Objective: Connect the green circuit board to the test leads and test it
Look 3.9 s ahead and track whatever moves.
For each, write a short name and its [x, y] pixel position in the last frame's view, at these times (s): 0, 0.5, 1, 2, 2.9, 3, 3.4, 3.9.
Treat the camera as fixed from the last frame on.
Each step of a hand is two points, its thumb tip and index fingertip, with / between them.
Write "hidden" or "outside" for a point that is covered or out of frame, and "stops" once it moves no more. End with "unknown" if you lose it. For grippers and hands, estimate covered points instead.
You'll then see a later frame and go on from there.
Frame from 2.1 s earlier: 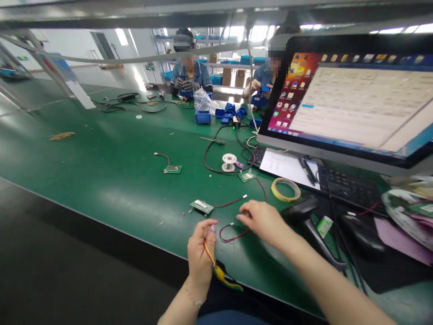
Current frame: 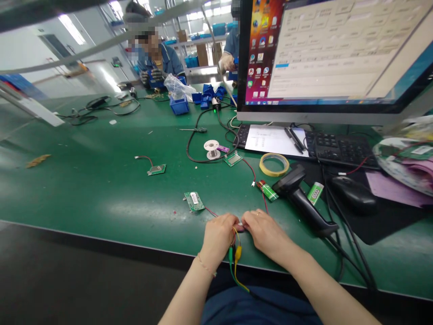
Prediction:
green circuit board with white label and red wire: [194, 201] [195, 200] [196, 200] [213, 206] [235, 216] stops
test leads with yellow and green clips: [235, 251] [232, 242] [229, 234] [216, 264] [235, 260] stops

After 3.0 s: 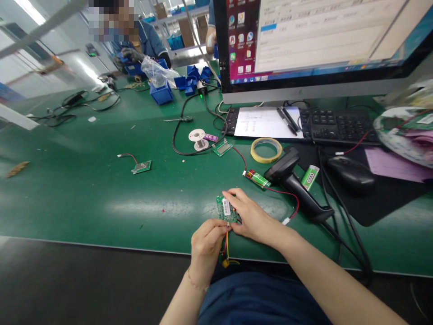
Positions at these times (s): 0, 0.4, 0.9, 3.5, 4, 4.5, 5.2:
black barcode scanner: [296, 182] [296, 182] [296, 182] [296, 182] [296, 182] [296, 178] [259, 248]
right hand: [234, 223]/[220, 194] [234, 221]/[220, 195] [235, 223]/[221, 196] [340, 179]/[341, 163] [339, 178]/[341, 163] [301, 189]/[303, 176] [312, 258]/[293, 255]

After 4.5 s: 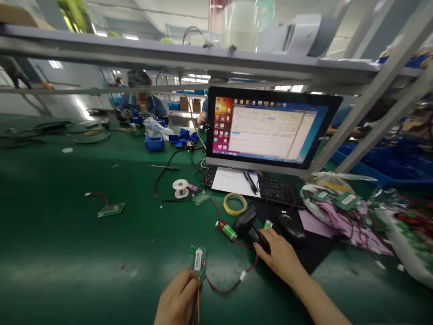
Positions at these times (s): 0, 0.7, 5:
black barcode scanner: [254, 231] [224, 286] [256, 227]
right hand: [259, 242]/[260, 230] [260, 300]/[248, 300] [284, 232]/[284, 220]

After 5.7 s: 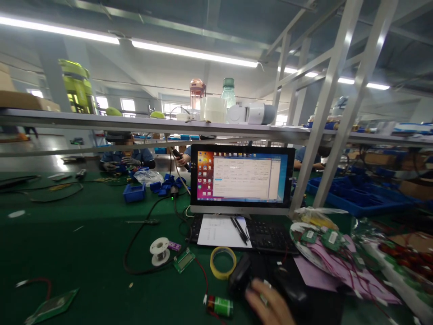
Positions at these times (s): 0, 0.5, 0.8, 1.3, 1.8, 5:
green circuit board with white label and red wire: [55, 305] [55, 305] [55, 305] [55, 305] [55, 305] outside

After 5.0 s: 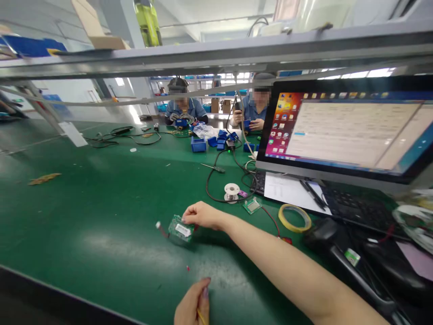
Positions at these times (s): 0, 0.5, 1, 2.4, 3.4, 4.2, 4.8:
green circuit board with white label and red wire: [181, 230] [226, 244] [226, 244] [222, 248] [221, 250] [219, 254] [220, 254]
green battery pack with red wire: [286, 241] [286, 241] [286, 241] [294, 248] [297, 253] [297, 259] [297, 259]
right hand: [185, 224]/[184, 224] [229, 228]/[222, 225] [259, 267]/[257, 256] [289, 302]/[285, 305] [283, 318]/outside [276, 318]/outside [277, 321]/outside

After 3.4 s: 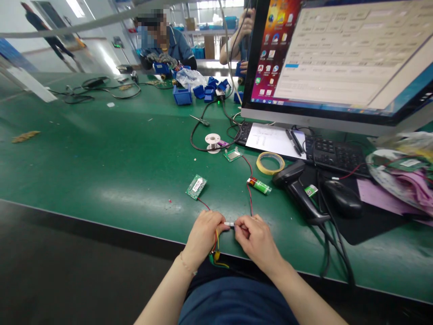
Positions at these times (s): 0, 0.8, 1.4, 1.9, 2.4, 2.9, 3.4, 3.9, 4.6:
green circuit board with white label and red wire: [196, 187] [193, 189] [193, 189] [204, 194] [202, 193] [204, 194] [232, 207] stops
test leads with yellow and green clips: [215, 254] [219, 256] [220, 258] [220, 254] [214, 247] [202, 247] [224, 254] [226, 255] [227, 255]
left hand: [228, 226]/[223, 228] [224, 226]/[224, 231] [227, 229]/[226, 234] [210, 228]/[217, 219] [200, 218]/[207, 220] [200, 226]/[207, 224] [227, 231]/[233, 229] [229, 231]/[237, 230] [229, 228]/[236, 228]
right hand: [238, 226]/[236, 231] [234, 227]/[235, 232] [235, 228]/[234, 232] [258, 209]/[255, 210] [207, 255]/[211, 260] [210, 211]/[204, 183] [234, 220]/[230, 194] stops

